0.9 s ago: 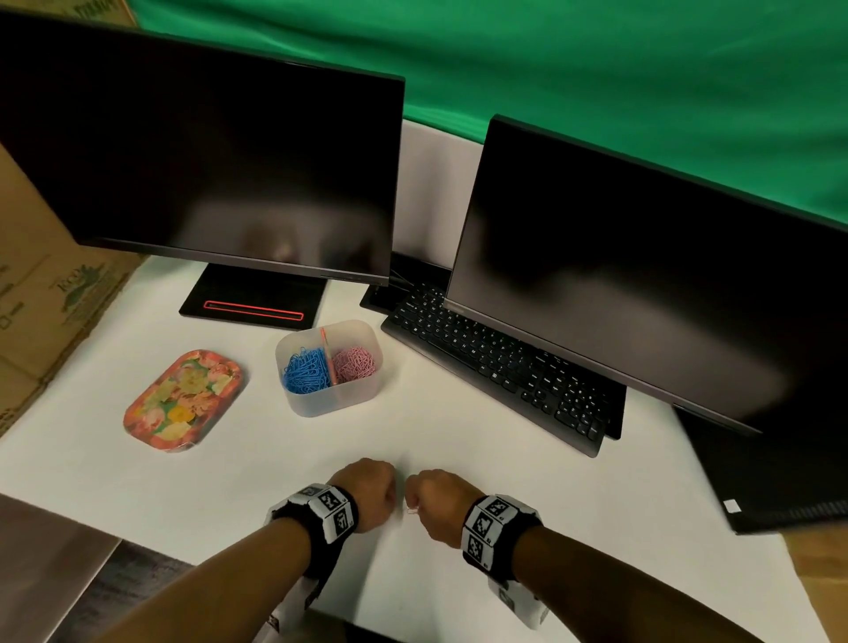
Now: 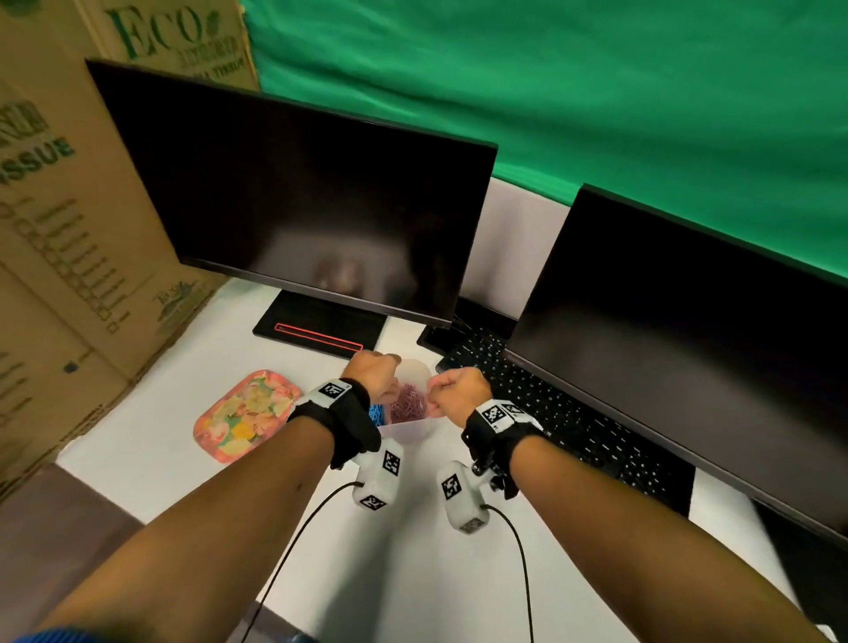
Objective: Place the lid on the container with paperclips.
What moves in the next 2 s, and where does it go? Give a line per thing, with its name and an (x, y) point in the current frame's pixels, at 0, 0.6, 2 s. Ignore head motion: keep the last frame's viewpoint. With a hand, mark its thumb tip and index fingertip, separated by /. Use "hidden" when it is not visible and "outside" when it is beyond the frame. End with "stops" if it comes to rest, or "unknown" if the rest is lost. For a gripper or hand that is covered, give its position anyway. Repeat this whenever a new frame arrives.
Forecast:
colorful floral-patterned lid: (246, 415) (260, 409) (401, 386)
left hand: (397, 359)/(401, 370) (279, 452)/(249, 386) (380, 435)/(403, 355)

